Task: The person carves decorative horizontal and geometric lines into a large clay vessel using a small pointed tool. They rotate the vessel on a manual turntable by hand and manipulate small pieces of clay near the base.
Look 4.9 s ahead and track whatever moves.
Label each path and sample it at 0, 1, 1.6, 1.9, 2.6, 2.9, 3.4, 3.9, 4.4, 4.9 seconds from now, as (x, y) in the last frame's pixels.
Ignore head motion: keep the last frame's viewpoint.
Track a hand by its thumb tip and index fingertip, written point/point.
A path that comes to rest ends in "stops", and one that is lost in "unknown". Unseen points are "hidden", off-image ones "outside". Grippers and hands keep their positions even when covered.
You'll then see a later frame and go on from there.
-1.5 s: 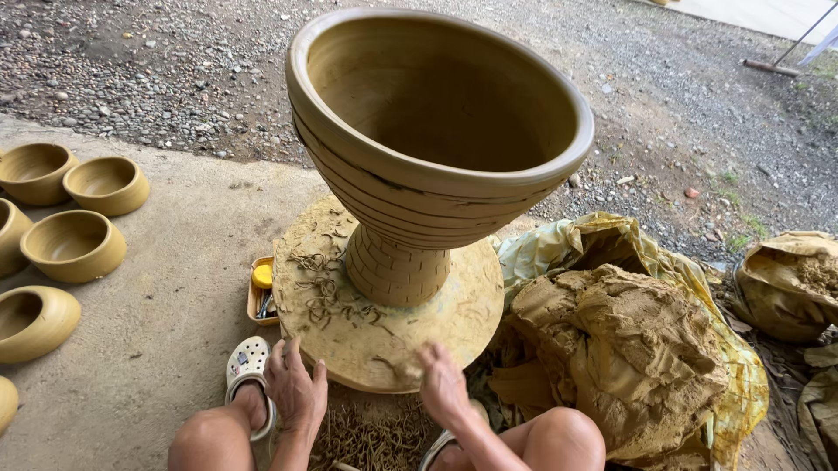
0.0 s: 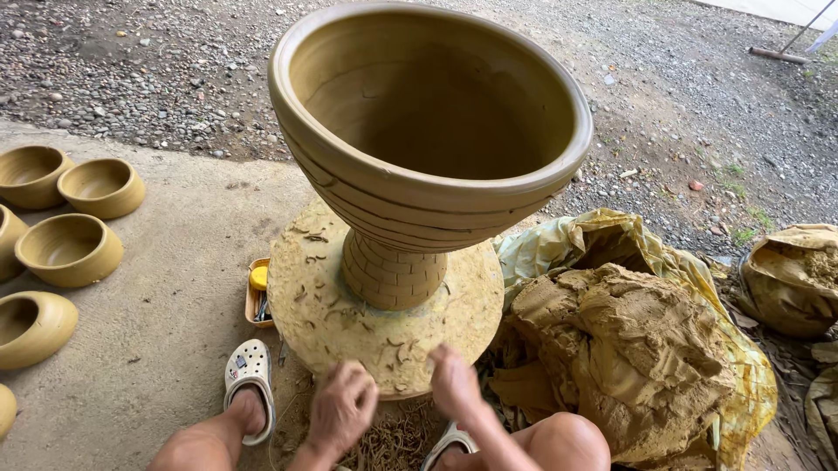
large goblet-shaped clay vessel: (423, 157) (424, 153) (422, 161) (415, 161) (435, 170) (426, 165) (433, 162) (421, 168) (431, 185) (431, 185)
round pottery turntable: (386, 306) (389, 303) (390, 309) (386, 309) (394, 313) (387, 311) (392, 310) (387, 314) (391, 329) (391, 329)
thin pointed carving tool: hidden (403, 409) (380, 395) (390, 383) (411, 358) (388, 425) (413, 434) (444, 445) (485, 459) outside
left hand: (376, 389)/(369, 383) (405, 410)/(395, 372) (372, 402)/(345, 357) (379, 416)/(356, 366) (349, 330)/(323, 298) (383, 420)/(380, 391) (348, 386)/(328, 351) (375, 400)/(351, 375) (415, 465)/(421, 457) outside
right hand: (446, 363)/(431, 362) (420, 398)/(405, 377) (391, 392)/(390, 373) (462, 360)/(450, 342) (433, 354)/(421, 334) (408, 402)/(389, 397) (444, 362)/(427, 348) (444, 395)/(421, 385) (498, 444)/(444, 422) (425, 464)/(426, 429)

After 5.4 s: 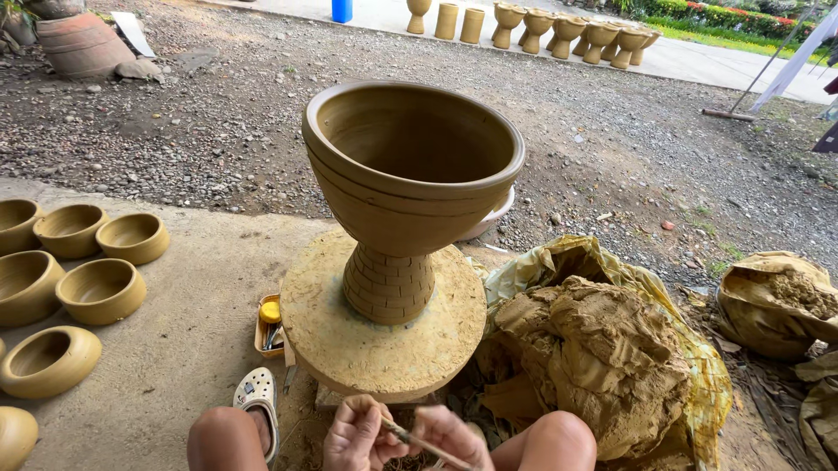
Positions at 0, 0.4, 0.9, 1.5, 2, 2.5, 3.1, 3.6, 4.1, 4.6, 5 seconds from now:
thin pointed carving tool: (429, 446) (476, 430) (508, 404) (502, 356) (524, 255) (535, 241) (541, 238) (544, 242) (554, 237) (557, 239) (571, 255)
left hand: (374, 409)/(379, 407) (366, 376)/(348, 363) (397, 429)/(386, 387) (353, 401)/(327, 361) (365, 420)/(358, 368) (402, 366)/(389, 345) (393, 235)/(344, 204) (410, 244)/(401, 234) (468, 217)/(462, 192) (497, 201)/(498, 187) (503, 217)/(503, 209)
right hand: (432, 452)/(421, 411) (467, 427)/(450, 401) (511, 387)/(477, 362) (492, 322)/(495, 308) (506, 239)/(507, 241) (515, 221)/(513, 223) (521, 215)/(517, 217) (528, 224)/(525, 227) (536, 220)/(532, 221) (534, 218)/(531, 220) (556, 237)/(553, 239)

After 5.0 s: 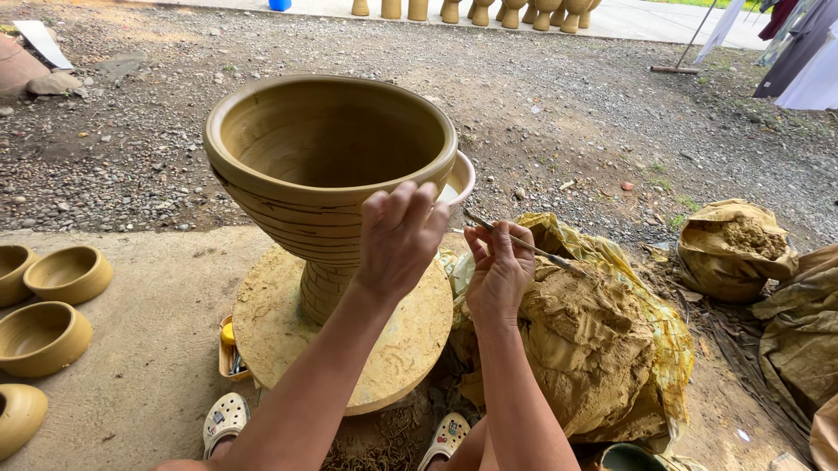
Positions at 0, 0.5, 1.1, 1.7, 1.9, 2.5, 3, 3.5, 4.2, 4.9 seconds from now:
thin pointed carving tool: (521, 243) (474, 244) (471, 234) (475, 238) (439, 266) (475, 227) (458, 261) (481, 227) (483, 252) (477, 234)
left hand: (442, 215)/(440, 206) (285, 273)/(302, 268) (337, 270)/(337, 267) (342, 270)/(346, 268) (351, 260)/(359, 257) (332, 253)/(332, 249) (355, 250)/(360, 252) (332, 248)/(333, 247) (352, 258)/(356, 257) (350, 262)/(351, 266)
right hand: (503, 227)/(501, 229) (447, 231)/(446, 232) (444, 217)/(441, 218) (437, 226)/(434, 229) (405, 266)/(404, 270) (448, 210)/(445, 210) (419, 251)/(418, 251) (452, 209)/(448, 208) (443, 244)/(440, 246) (449, 217)/(446, 215)

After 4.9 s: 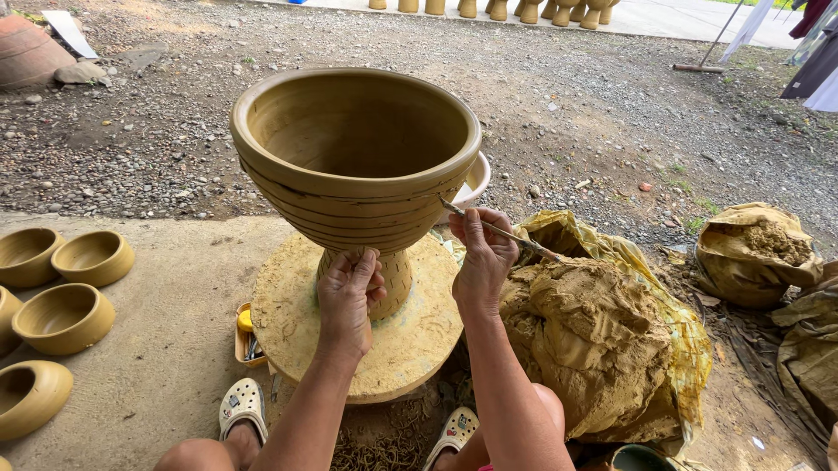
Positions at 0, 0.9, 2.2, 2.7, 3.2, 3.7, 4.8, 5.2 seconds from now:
thin pointed carving tool: (500, 232) (502, 231) (497, 231) (459, 263) (491, 240) (486, 231) (485, 233) (494, 238)
left hand: (372, 255)/(372, 260) (370, 255)/(384, 259) (386, 269)/(392, 268) (377, 266)/(392, 265) (352, 271)/(353, 278) (353, 271)/(355, 278) (357, 258)/(373, 261) (360, 248)/(386, 252)
right hand: (472, 213)/(468, 212) (475, 211)/(471, 211) (466, 213)/(462, 211) (418, 262)/(416, 264) (462, 221)/(458, 218) (457, 212)/(452, 211) (451, 217)/(446, 217) (465, 220)/(458, 220)

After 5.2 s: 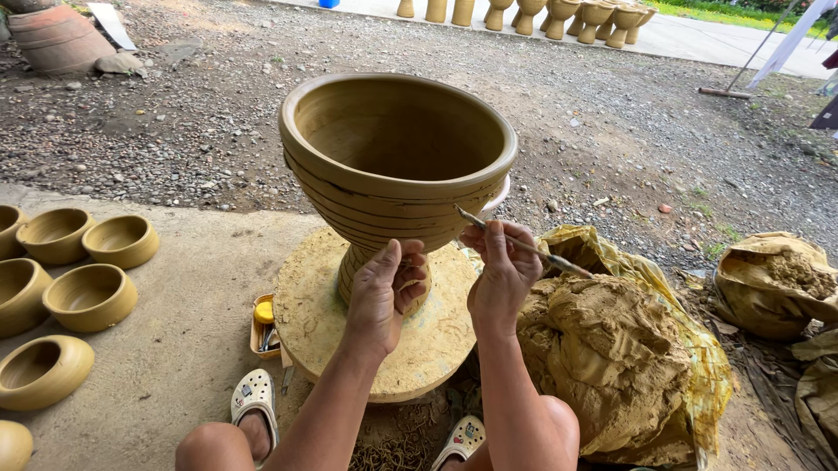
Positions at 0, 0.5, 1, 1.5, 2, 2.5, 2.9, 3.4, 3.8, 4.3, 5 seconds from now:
thin pointed carving tool: (524, 245) (518, 242) (511, 248) (499, 272) (497, 322) (494, 313) (523, 258) (524, 244) (525, 241) (533, 247) (531, 236)
left hand: (393, 246)/(417, 252) (376, 382)/(367, 387) (372, 403)/(358, 402) (410, 337)/(413, 353) (371, 255)/(436, 278) (402, 296)/(411, 300) (354, 344)/(349, 367) (357, 360)/(348, 380) (361, 366)/(356, 380) (372, 348)/(375, 355) (364, 372)/(363, 380)
right hand: (496, 226)/(489, 226) (490, 218)/(483, 218) (481, 223)/(476, 223) (466, 247)/(461, 244) (452, 293)/(452, 282) (461, 308)/(465, 325) (499, 236)/(495, 236) (502, 221)/(498, 222) (504, 217)/(498, 220) (510, 226)/(505, 229) (511, 215)/(504, 217)

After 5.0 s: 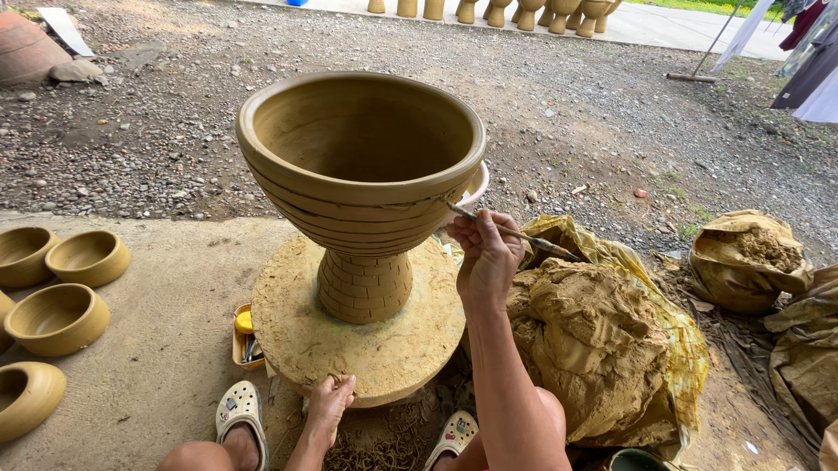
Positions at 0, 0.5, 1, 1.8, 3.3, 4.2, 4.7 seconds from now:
thin pointed carving tool: (509, 232) (418, 314) (510, 252) (508, 236) (507, 230) (513, 237) (508, 230)
left hand: (351, 377)/(351, 386) (370, 332)/(379, 327) (341, 361)/(351, 365) (346, 377)/(347, 379) (339, 371)/(336, 379) stops
right hand: (488, 211)/(481, 213) (398, 318)/(396, 319) (487, 228)/(480, 222) (488, 212)/(477, 211) (486, 211)/(479, 205) (491, 220)/(482, 220) (478, 215)/(468, 213)

